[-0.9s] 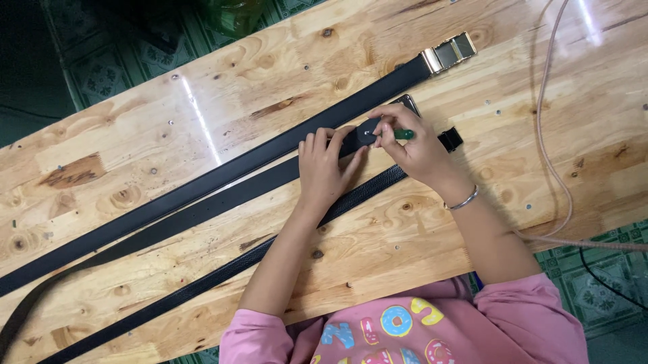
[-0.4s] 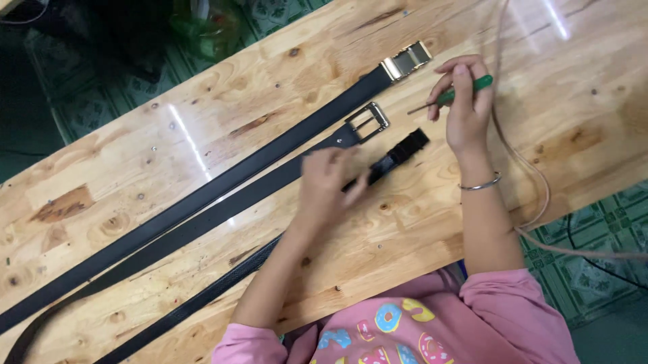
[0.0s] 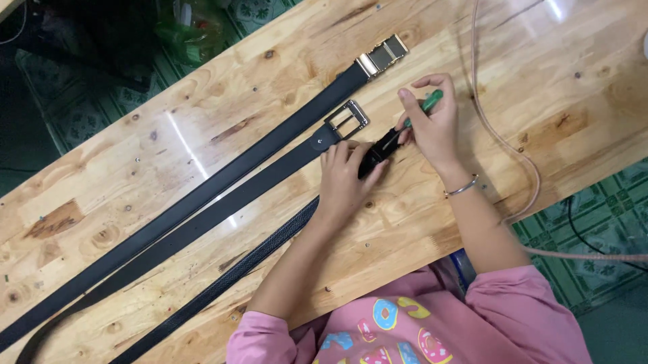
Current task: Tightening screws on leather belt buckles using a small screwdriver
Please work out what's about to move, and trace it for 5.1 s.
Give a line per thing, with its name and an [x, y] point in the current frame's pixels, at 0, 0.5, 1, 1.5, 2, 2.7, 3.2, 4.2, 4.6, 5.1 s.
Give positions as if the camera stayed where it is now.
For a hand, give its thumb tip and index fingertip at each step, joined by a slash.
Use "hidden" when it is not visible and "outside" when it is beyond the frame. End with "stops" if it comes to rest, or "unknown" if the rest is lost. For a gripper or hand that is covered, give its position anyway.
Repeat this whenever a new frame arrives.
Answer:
small green-handled screwdriver: [421, 109] [423, 107] [422, 111] [418, 116] [409, 120] [396, 140] [370, 172] [434, 109] [420, 119] [441, 96]
left hand: [385, 164]/[371, 146] [384, 162]/[371, 141] [386, 163]/[370, 145] [386, 160]/[370, 145] [386, 163]/[371, 144] [383, 163]/[369, 147] [378, 174]/[368, 150] [384, 158]/[383, 148] [384, 164]/[380, 157] [389, 169]/[380, 146]
right hand: [404, 90]/[416, 85] [402, 92]/[423, 84] [415, 81]/[425, 100] [430, 87]/[424, 76] [415, 95]/[403, 85] [399, 145]/[395, 126] [357, 176]/[349, 160] [465, 83]/[444, 84] [437, 98]/[426, 99] [466, 83]/[461, 79]

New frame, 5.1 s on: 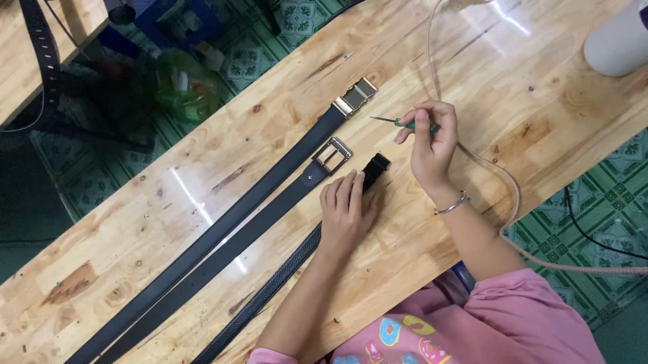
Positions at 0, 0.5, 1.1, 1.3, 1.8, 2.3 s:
small green-handled screwdriver: [407, 124] [406, 124] [410, 126] [412, 125] [377, 119] [351, 151]
left hand: [375, 194]/[363, 174] [373, 195]/[368, 178] [371, 188]/[367, 175] [375, 184]/[367, 177] [353, 198]/[354, 177] [304, 166]/[299, 144]
right hand: [426, 111]/[422, 108] [421, 110]/[421, 106] [431, 109]/[429, 105] [435, 107]/[434, 103] [378, 128]/[374, 128] [354, 161]/[344, 160]

